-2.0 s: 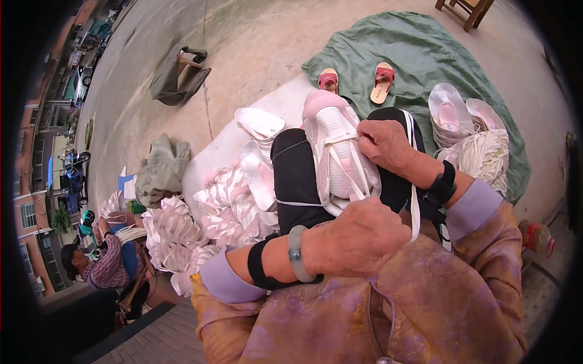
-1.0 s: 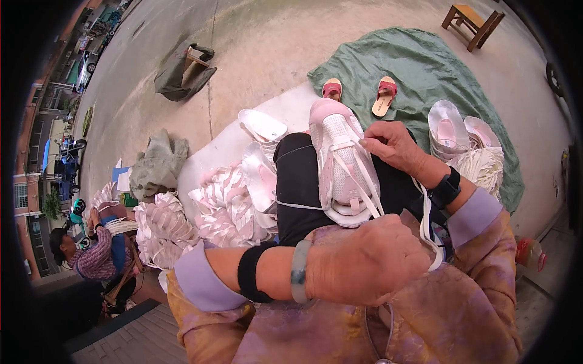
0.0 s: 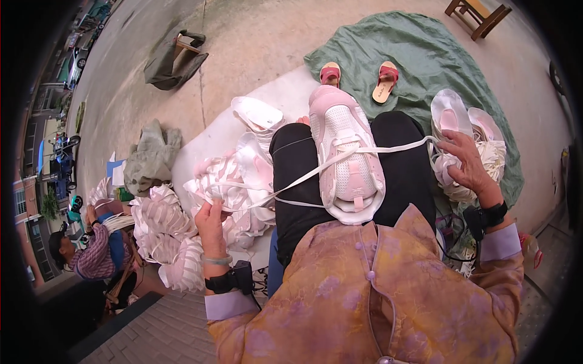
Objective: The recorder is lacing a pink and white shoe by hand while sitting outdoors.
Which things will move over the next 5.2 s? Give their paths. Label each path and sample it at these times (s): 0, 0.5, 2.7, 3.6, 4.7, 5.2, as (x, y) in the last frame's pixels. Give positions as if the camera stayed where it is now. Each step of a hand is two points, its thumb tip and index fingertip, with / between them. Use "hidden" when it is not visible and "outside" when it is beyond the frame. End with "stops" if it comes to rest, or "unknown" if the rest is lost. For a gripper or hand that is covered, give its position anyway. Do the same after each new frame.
left hand: (220, 199)/(225, 197) (311, 175)/(318, 160) (137, 188)/(143, 194) (310, 149)/(318, 149) (321, 154)/(319, 153) (321, 150)/(319, 148)
right hand: (452, 163)/(444, 148) (396, 164)/(394, 157) (532, 129)/(530, 133) (377, 125)/(370, 131) (371, 145)/(371, 141) (373, 144)/(372, 139)

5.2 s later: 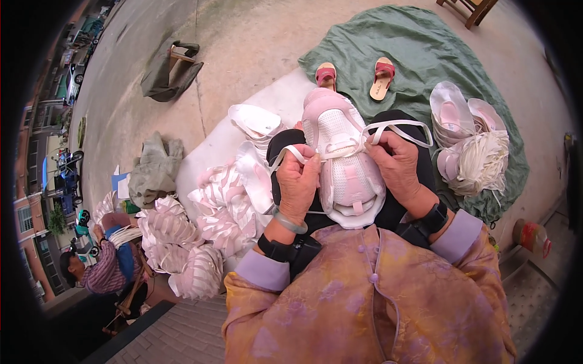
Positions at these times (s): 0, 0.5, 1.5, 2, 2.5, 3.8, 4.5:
white flat shoelace: (341, 149) (341, 151) (341, 149) (342, 150) (340, 154) (329, 153) (330, 153)
left hand: (317, 156)/(315, 154) (316, 159)/(314, 156) (317, 162)/(314, 159) (340, 183)/(341, 171) (370, 205)/(364, 162) (322, 154)/(315, 140) (335, 181)/(319, 154)
right hand: (369, 146)/(368, 141) (371, 151)/(371, 146) (365, 145)/(368, 145) (365, 148)/(364, 146) (364, 145)/(366, 141) (352, 166)/(347, 162) (345, 164)/(345, 157)

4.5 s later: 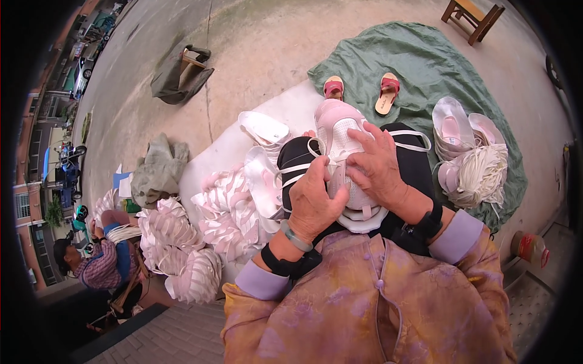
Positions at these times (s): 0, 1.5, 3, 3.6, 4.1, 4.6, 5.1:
pink and white shoe upper: (343, 162) (351, 166) (353, 162) (355, 164) (352, 168) (349, 166) (348, 161)
white flat shoelace: (338, 160) (352, 163) (371, 149) (371, 149) (350, 164) (354, 158) (351, 147)
left hand: (342, 187)/(328, 161) (325, 173)/(317, 156) (359, 171)/(358, 164) (362, 165)/(361, 160) (228, 235)/(227, 234) (345, 207)/(329, 174) (348, 175)/(325, 154)
right hand: (352, 171)/(352, 165) (423, 191)/(422, 177) (371, 190)/(372, 161) (380, 177)/(372, 157) (385, 180)/(380, 151) (378, 165)/(378, 140) (373, 147)/(380, 126)

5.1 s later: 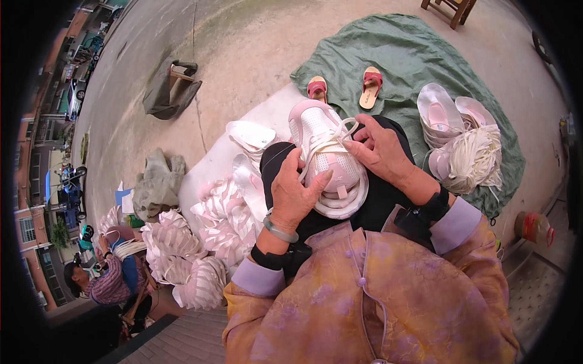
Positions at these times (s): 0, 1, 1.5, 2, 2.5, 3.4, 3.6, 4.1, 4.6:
white flat shoelace: (328, 144) (332, 145) (341, 150) (329, 152) (332, 151) (328, 153) (327, 153) (327, 148) (329, 148)
left hand: (326, 172)/(304, 153) (263, 214)/(256, 223) (261, 249)/(252, 253) (232, 221)/(229, 232) (235, 203)/(231, 212) (172, 236)/(178, 241) (242, 208)/(249, 219) (296, 146)/(303, 156) (296, 162)/(302, 163)
right hand: (349, 142)/(356, 121) (348, 152)/(347, 138) (366, 162)/(352, 141) (354, 160)/(350, 136) (372, 151)/(376, 153) (511, 141)/(508, 144) (443, 158)/(439, 172) (351, 141)/(347, 144) (353, 149)/(354, 152)

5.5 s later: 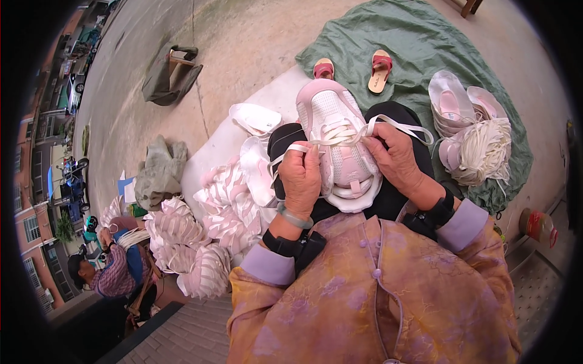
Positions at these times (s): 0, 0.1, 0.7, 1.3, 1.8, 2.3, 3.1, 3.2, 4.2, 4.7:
pink and white shoe upper: (339, 146) (338, 146) (338, 147) (329, 138) (332, 142) (338, 146) (334, 141) stops
white flat shoelace: (338, 136) (338, 136) (338, 137) (323, 139) (335, 142) (339, 139) (336, 134) stops
left hand: (314, 148)/(313, 151) (315, 147)/(313, 149) (337, 168)/(317, 149) (326, 168)/(320, 147) (399, 181)/(398, 169) (341, 168)/(341, 166) (332, 161)/(327, 156) (332, 161)/(327, 156) (339, 157)/(338, 147) (338, 155)/(337, 146)
right hand: (367, 142)/(369, 136) (366, 141)/(370, 136) (364, 148)/(368, 141) (337, 158)/(339, 156) (427, 191)/(427, 187) (374, 185)/(375, 167) (358, 155)/(353, 142) (359, 155)/(353, 142) (359, 153)/(354, 141) (355, 149)/(357, 143)

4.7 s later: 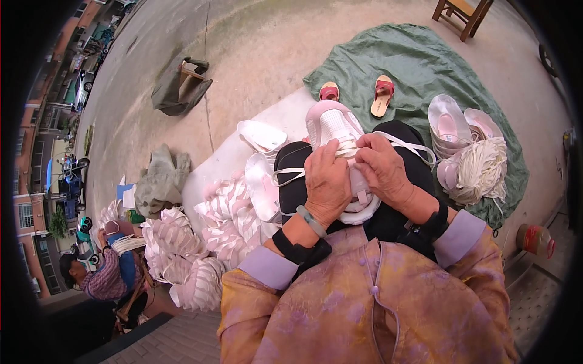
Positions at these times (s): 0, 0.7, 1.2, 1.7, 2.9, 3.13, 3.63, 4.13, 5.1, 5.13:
white flat shoelace: (346, 149) (354, 157) (346, 155) (341, 156) (355, 154) (360, 153) (362, 153) (349, 157) stops
left hand: (345, 170)/(344, 162) (333, 159)/(334, 143) (251, 157)/(251, 145) (320, 167)/(320, 164) (348, 169)/(344, 166) (352, 165)/(349, 159) (353, 161)/(352, 157) (280, 200)/(280, 199) (324, 175)/(321, 171) (325, 174)/(320, 171)
right hand: (361, 165)/(363, 159) (419, 164)/(417, 153) (395, 172)/(390, 167) (497, 171)/(497, 166) (362, 183)/(362, 166) (363, 177)/(364, 164) (369, 173)/(367, 161) (374, 178)/(373, 165) (369, 147)/(371, 154) (369, 147)/(372, 156)

